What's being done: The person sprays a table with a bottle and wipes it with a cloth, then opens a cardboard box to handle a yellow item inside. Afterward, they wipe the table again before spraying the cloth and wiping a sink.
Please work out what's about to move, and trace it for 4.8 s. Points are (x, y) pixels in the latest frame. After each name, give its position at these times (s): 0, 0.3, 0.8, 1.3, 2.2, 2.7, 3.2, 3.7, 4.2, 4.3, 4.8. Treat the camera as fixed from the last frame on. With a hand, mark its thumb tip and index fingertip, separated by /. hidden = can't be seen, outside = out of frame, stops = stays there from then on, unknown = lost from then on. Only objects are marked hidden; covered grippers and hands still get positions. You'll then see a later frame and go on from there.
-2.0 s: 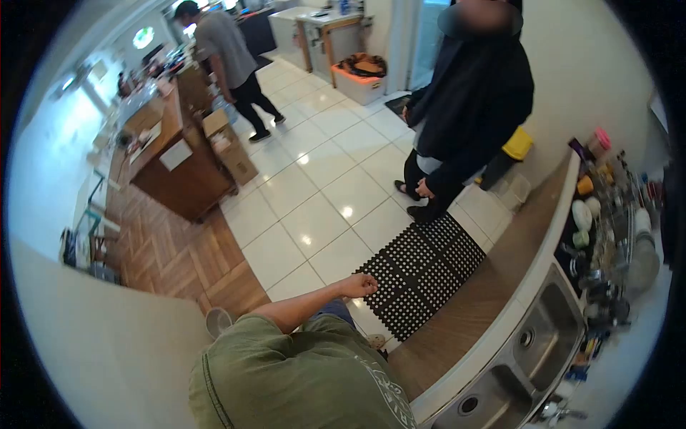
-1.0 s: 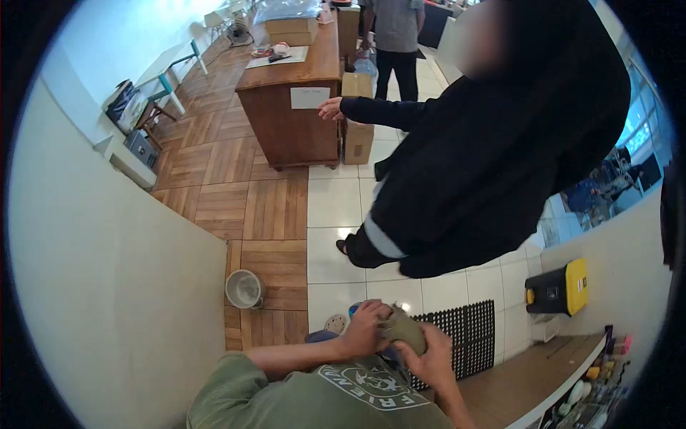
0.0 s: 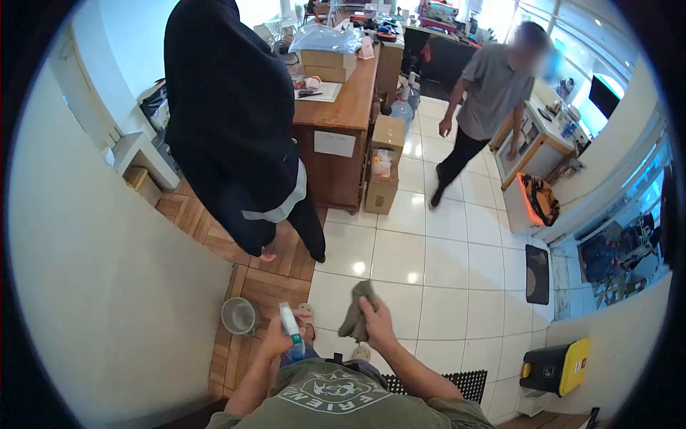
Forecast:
blue spray bottle with white nozzle: (293, 332) (229, 279) (212, 206) (192, 144) (174, 107) (183, 76) (204, 51) (210, 44) (215, 31) (215, 30) (215, 55)
olive green cloth: (358, 311) (250, 259) (230, 183) (200, 136) (189, 101) (190, 72) (212, 48) (228, 48) stops
left hand: (306, 333)/(308, 317) (238, 260)/(242, 245) (220, 193)/(214, 193) (196, 133)/(194, 138) (178, 105)/(178, 104) (187, 73)/(187, 74) (207, 50)/(209, 49) (211, 43)/(210, 44) (215, 31)/(217, 30) (215, 31)/(217, 28) (210, 58)/(209, 59)
right hand: (362, 298)/(358, 298) (253, 239)/(251, 244) (229, 171)/(237, 173) (205, 137)/(206, 139) (186, 95)/(189, 100) (185, 69)/(189, 73) (214, 45)/(212, 48) (229, 45)/(228, 48) (218, 39)/(217, 41) (217, 40)/(217, 42) (229, 47)/(232, 47)

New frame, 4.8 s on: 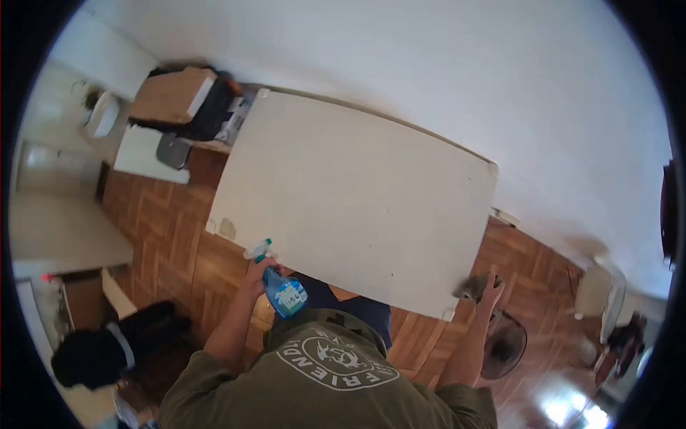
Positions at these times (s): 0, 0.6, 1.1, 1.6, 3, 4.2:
blue spray bottle with white nozzle: (281, 289) (299, 288) (269, 288) (251, 234) (315, 246) (290, 317)
olive green cloth: (475, 287) (476, 285) (477, 283) (474, 297) (474, 306) (478, 187)
white table with teal legs: (354, 198) (349, 204) (359, 212) stops
left hand: (274, 261)/(276, 256) (277, 273)/(278, 272) (264, 259)/(263, 260) (258, 210)/(254, 209) (343, 225)/(334, 217) (296, 296)/(291, 293)
right hand: (491, 272)/(496, 275) (472, 254)/(469, 260) (483, 264)/(483, 270) (491, 283)/(494, 287) (444, 321)/(465, 303) (472, 168)/(490, 165)

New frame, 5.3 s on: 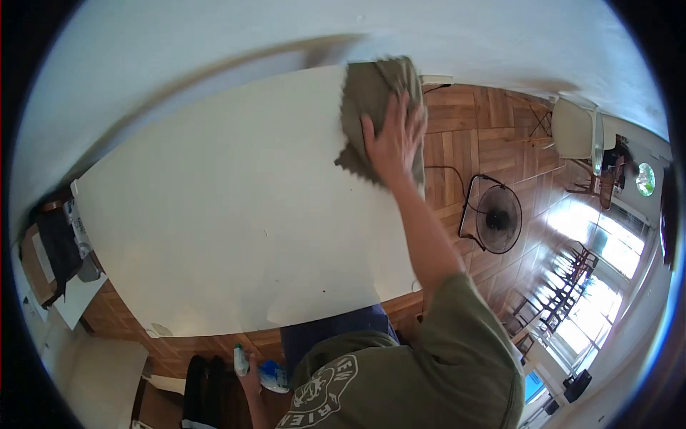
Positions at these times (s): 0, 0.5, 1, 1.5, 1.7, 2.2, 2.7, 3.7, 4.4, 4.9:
blue spray bottle with white nozzle: (265, 373) (266, 371) (262, 366) (269, 366) (270, 366) (265, 364) (268, 366) (262, 379) (269, 397) (278, 397)
olive green cloth: (379, 118) (383, 107) (373, 132) (375, 102) (377, 103) (369, 99) (364, 82) (384, 271) (247, 313) (154, 228)
left hand: (251, 355)/(242, 347) (255, 351)/(247, 344) (251, 346)/(243, 339) (258, 350)/(253, 342) (257, 349)/(251, 342) (254, 348)/(248, 343) (259, 350)/(252, 344) (254, 368)/(247, 360) (259, 385)/(256, 380) (264, 385)/(262, 381)
right hand: (365, 123)/(399, 99) (383, 88)/(411, 77) (347, 130)/(379, 97) (383, 82)/(413, 72) (386, 88)/(410, 73) (327, 91)/(358, 58) (356, 60)/(378, 44) (360, 267)/(389, 252) (250, 327)/(238, 305) (158, 259)/(141, 240)

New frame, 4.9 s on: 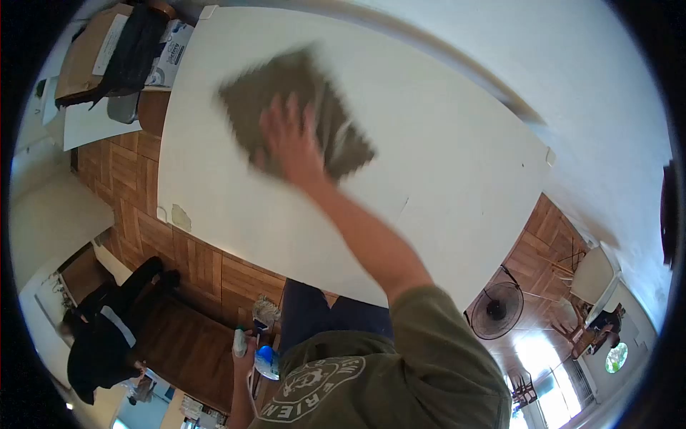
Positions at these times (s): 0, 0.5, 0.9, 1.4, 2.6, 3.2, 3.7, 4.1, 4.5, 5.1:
blue spray bottle with white nozzle: (260, 358) (258, 326) (242, 334) (255, 340) (239, 323) (228, 319) (237, 323) (248, 329) (282, 341) (289, 353)
olive green cloth: (294, 115) (375, 139) (221, 24) hidden (182, 212) (183, 177) (196, 75) (226, 203) (333, 266) (427, 290)
left hand: (254, 339)/(252, 333) (257, 314)/(253, 308) (239, 316)/(236, 313) (246, 324)/(244, 320) (237, 314)/(235, 308) (225, 311)/(223, 306) (236, 314)/(233, 308) (242, 322)/(239, 316) (277, 331)/(274, 326) (286, 347)/(283, 341)
right hand: (266, 147)/(268, 114) (341, 129)/(372, 99) (211, 27)/(217, 3) (167, 142)/(161, 115) (175, 233)/(181, 216) (184, 191)/(180, 164) (191, 89)/(178, 77) (208, 204)/(225, 182) (326, 290)/(328, 264) (412, 297)/(431, 283)

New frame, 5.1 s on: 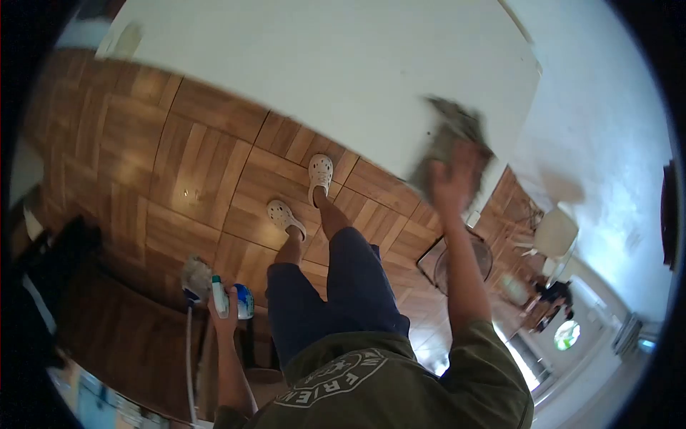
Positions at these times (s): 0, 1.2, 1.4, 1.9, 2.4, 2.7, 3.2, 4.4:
blue spray bottle with white nozzle: (237, 300) (274, 314) (265, 314) (269, 318) (269, 309) (263, 315) (254, 318) (370, 274)
olive green cloth: (452, 148) (133, 62) (146, 46) (141, 40) (134, 39) (136, 42) (381, 112) (511, 122)
left hand: (232, 290)/(226, 281) (274, 314)/(269, 310) (268, 309)/(262, 306) (265, 311)/(258, 307) (265, 302)/(257, 299) (259, 307)/(252, 303) (250, 309)/(243, 303) (367, 258)/(362, 257)
right hand: (433, 161)/(456, 140) (114, 71)/(111, 54) (130, 60)/(119, 43) (125, 55)/(119, 37) (118, 63)/(112, 40) (123, 61)/(113, 40) (353, 123)/(375, 96) (508, 127)/(512, 117)

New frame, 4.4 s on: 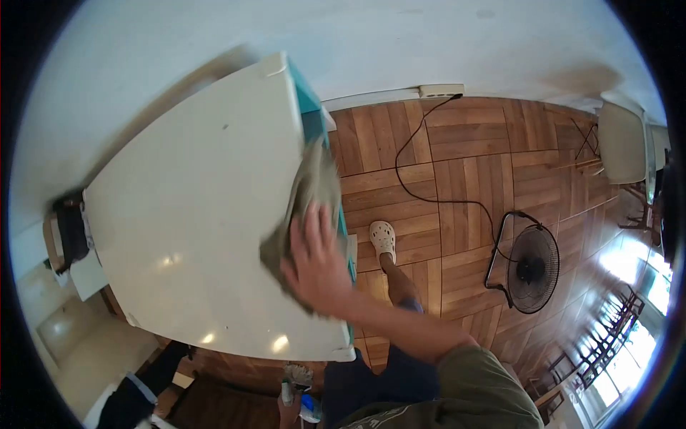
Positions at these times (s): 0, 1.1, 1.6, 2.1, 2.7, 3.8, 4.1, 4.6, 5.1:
blue spray bottle with white nozzle: (303, 404) (315, 403) (323, 407) (321, 421) outside (179, 396) (179, 368) (167, 370) (154, 370)
olive green cloth: (304, 227) (350, 144) (325, 168) (271, 280) (216, 422) (167, 304) (151, 276) (179, 305) (275, 394)
left hand: (299, 393)/(297, 392) (305, 390)/(301, 385) (314, 400)/(308, 396) (310, 412)/(305, 406) outside (179, 396)/(179, 393) (180, 371)/(178, 367) (168, 369)/(166, 364) (146, 361)/(143, 349)
right hand: (284, 263)/(297, 221) (334, 145)/(338, 134) (309, 189)/(313, 174) (358, 259)/(351, 263) outside/(200, 417) (153, 300)/(162, 292) (147, 280)/(153, 274) (176, 305)/(177, 296) (289, 422)/(294, 410)

